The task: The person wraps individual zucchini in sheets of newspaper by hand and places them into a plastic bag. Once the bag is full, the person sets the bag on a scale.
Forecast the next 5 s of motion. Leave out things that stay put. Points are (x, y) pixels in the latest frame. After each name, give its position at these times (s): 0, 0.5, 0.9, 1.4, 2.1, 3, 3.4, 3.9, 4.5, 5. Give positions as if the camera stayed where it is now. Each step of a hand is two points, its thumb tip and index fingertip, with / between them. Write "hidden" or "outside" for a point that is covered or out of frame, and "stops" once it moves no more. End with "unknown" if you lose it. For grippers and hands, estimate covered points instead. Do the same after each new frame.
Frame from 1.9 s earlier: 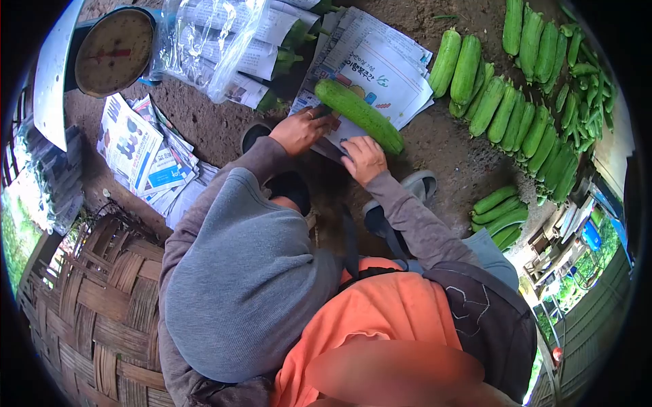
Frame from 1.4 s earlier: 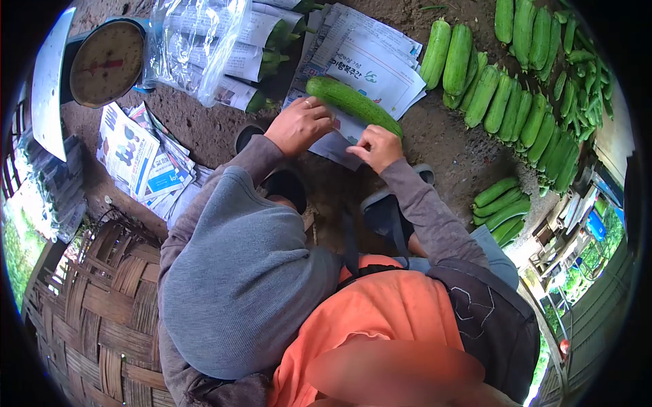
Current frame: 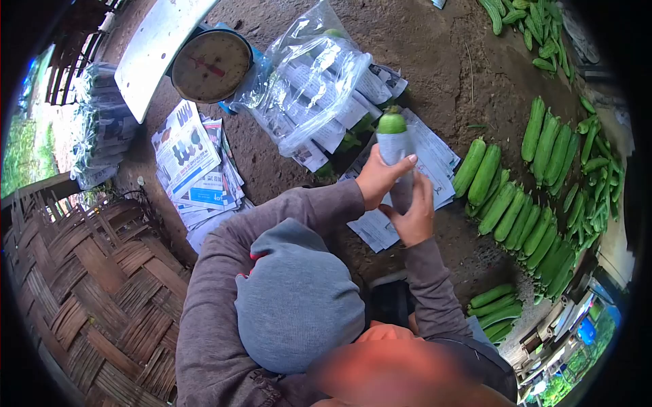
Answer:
green zucchini: (396, 158) (388, 113) (358, 83) (363, 70) (363, 70) hidden hidden hidden hidden hidden
green zucchini: (558, 153) (558, 153) (558, 153) (563, 147) (590, 178) (408, 201) (408, 201) (415, 204) (393, 187) (438, 146)
newspaper sheet: (397, 169) (390, 116) (370, 87) (371, 75) (371, 75) hidden hidden hidden hidden hidden
newspaper sheet: (428, 178) (428, 178) (428, 178) (428, 178) (428, 178) (428, 178) (414, 194) (428, 194) (398, 192) (434, 152)
clear plastic bag: (304, 81) (294, 72) (314, 70) (299, 86) stops
left hand: (413, 163)/(404, 149) (348, 78)/(350, 56) (349, 102)/(356, 74) (335, 223)/(352, 211) (346, 220)/(367, 201) (351, 209)/(366, 200) (351, 219)/(356, 213) (378, 200)/(379, 194) (384, 190)/(387, 194) (421, 136)/(412, 126)
right hand: (392, 200)/(415, 172) (394, 130)/(392, 105) (349, 85)/(362, 72) (550, 150)/(563, 155) (606, 192)/(611, 199) (372, 231)/(377, 216) (389, 241)/(391, 239) (397, 237)/(405, 231) (386, 201)/(395, 185) (421, 184)/(443, 146)

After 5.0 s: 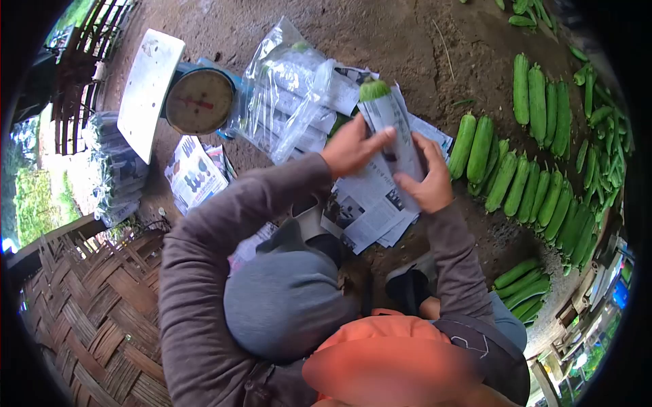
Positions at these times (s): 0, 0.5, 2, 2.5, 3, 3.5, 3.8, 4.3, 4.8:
green zucchini: (391, 134) (381, 76) hidden hidden hidden hidden hidden hidden hidden
green zucchini: (537, 104) (537, 104) (491, 125) (400, 173) (411, 173) (368, 189) (374, 194) (379, 181) (361, 181)
newspaper sheet: (393, 140) (378, 85) (352, 66) hidden hidden hidden hidden hidden hidden
newspaper sheet: (369, 209) (369, 209) (369, 209) (361, 209) (359, 191) (371, 185) (370, 181) (361, 177) (335, 185)
clear plastic bag: (285, 94) (289, 82) (284, 107) stops
left hand: (387, 127)/(381, 119) (334, 53)/(324, 53) (339, 202)/(335, 175) (338, 206)/(329, 192) (342, 200)/(338, 196) (349, 202)/(350, 205) (352, 196)/(356, 198) (357, 195)/(361, 197) (365, 203)/(374, 187)
right hand: (398, 174)/(413, 132) (397, 103)/(388, 73) (504, 144)/(506, 122) (409, 184)/(401, 167) (403, 197)/(421, 171) (384, 208)/(388, 181) (351, 255)/(350, 248) (383, 195)/(389, 171) (366, 212)/(379, 185)

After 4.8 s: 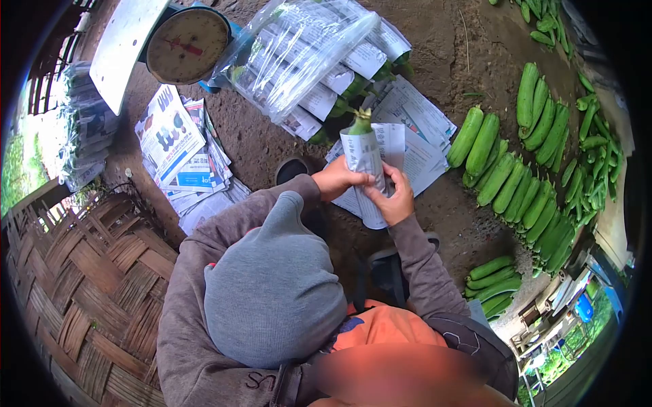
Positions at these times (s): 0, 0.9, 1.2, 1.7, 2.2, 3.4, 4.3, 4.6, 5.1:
green zucchini: (365, 155) (429, 111) (413, 67) (387, 42) (471, 60) (369, 43) (397, 57) (387, 47) (405, 52)
newspaper sheet: (369, 158) (433, 120) (419, 73) (394, 48) (474, 70) (370, 57) (401, 69) (394, 61) (408, 64)
clear plastic bag: (295, 56) (288, 45) (295, 34) (294, 32) (285, 26) stops
left hand: (372, 180)/(381, 164) (374, 70)/(365, 39) (359, 21)/(345, 20) (363, 4)/(357, 2) (377, 16)/(370, 6) (382, 67)/(370, 41) (412, 54)/(394, 40) (396, 30)/(384, 22) (417, 48)/(413, 32)
right hand: (367, 190)/(384, 163) (434, 137)/(439, 103) (428, 79)/(420, 55) (379, 36)/(374, 18) (483, 82)/(493, 51) (369, 86)/(398, 51) (387, 113)/(412, 62) (452, 74)/(471, 50) (404, 108)/(423, 48)

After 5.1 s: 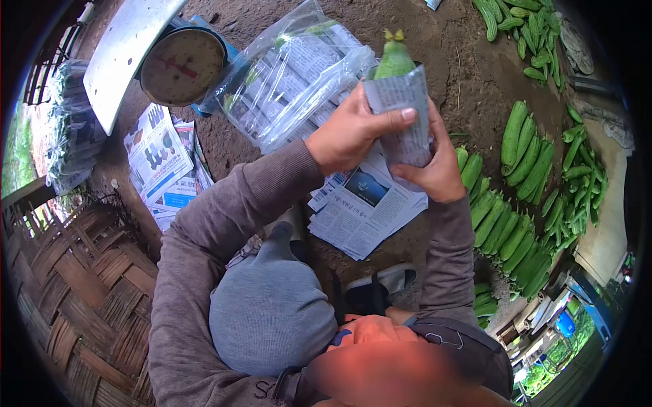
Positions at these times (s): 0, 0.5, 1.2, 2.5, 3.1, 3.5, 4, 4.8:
green zucchini: (400, 110) (417, 81) (384, 71) hidden hidden hidden hidden hidden
green zucchini: (513, 133) (513, 133) (513, 133) (517, 131) (565, 194) (383, 210) (364, 208) hidden
newspaper sheet: (401, 120) (420, 89) (396, 84) (371, 70) hidden hidden hidden hidden
clear plastic bag: (290, 76) (292, 70) (298, 55) (279, 93) stops
left hand: (414, 117)/(412, 92) (348, 74)/(334, 56) (377, 49)/(371, 42) (305, 165)/(299, 122) (317, 227)/(335, 213) (319, 226)/(339, 212) (321, 229)/(327, 225) (359, 193)/(360, 187)
right hand: (392, 166)/(418, 103) (423, 117)/(418, 82) (372, 69)/(370, 51) (507, 142)/(522, 149) (580, 207)/(581, 200) (381, 221)/(390, 193) (352, 251)/(354, 239) (362, 240)/(361, 232)

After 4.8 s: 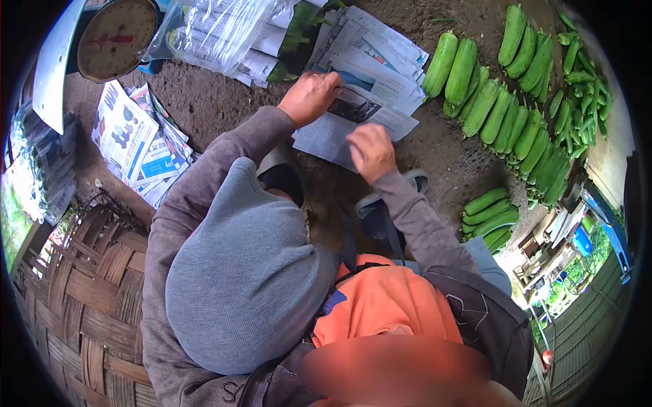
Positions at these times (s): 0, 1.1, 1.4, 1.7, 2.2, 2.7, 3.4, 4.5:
green zucchini: hidden (327, 96) (312, 67) (326, 76) (259, 41) (236, 40) (222, 36) hidden
newspaper sheet: (359, 110) (336, 110) (325, 77) (344, 85) (288, 50) (259, 42) (240, 44) (237, 62)
clear plastic bag: (212, 31) (212, 31) (212, 31) (212, 31) (228, 10) (222, 19) outside (211, 18)
left hand: (337, 91)/(337, 84) (333, 97)/(338, 84) (330, 68)/(321, 57) (254, 50)/(230, 36) (222, 58)/(215, 54) (227, 66)/(219, 63) (235, 47)/(228, 22) (303, 147)/(324, 125)
right hand: (355, 146)/(351, 136) (358, 91)/(355, 84) (315, 117)/(337, 74) (347, 113)/(336, 82) (272, 51)/(266, 38) (261, 73)/(253, 26) (245, 78)/(247, 51) (512, 84)/(509, 65)

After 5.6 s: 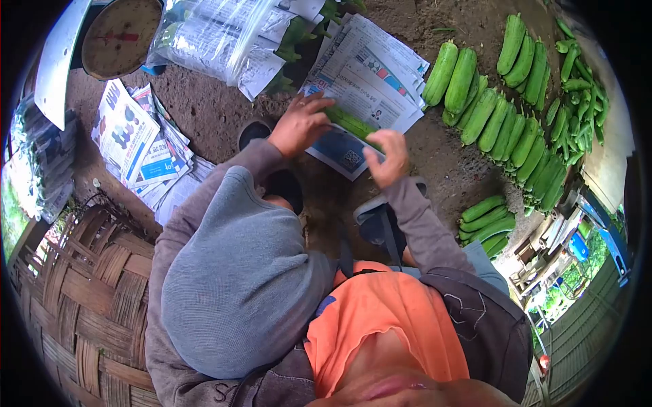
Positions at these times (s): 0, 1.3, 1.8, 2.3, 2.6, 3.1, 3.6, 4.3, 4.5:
green zucchini: (352, 124) (347, 69) (237, 36) (227, 45) (211, 51) hidden hidden hidden hidden
newspaper sheet: (359, 112) (353, 77) (249, 52) (241, 51) (230, 61) hidden hidden hidden hidden
clear plastic bag: (212, 36) (212, 36) (206, 9) (218, 10) (241, 12) (240, 7) (232, 5) hidden hidden
left hand: (327, 130)/(326, 124) (278, 45)/(252, 22) (235, 37)/(227, 33) (245, 54)/(241, 47) (227, 97)/(212, 82) (238, 91)/(225, 83) (191, 79)/(182, 71) unknown
right hand: (360, 153)/(365, 140) (366, 112)/(377, 76) (248, 42)/(251, 19) (266, 40)/(268, 22) outside outside outside unknown

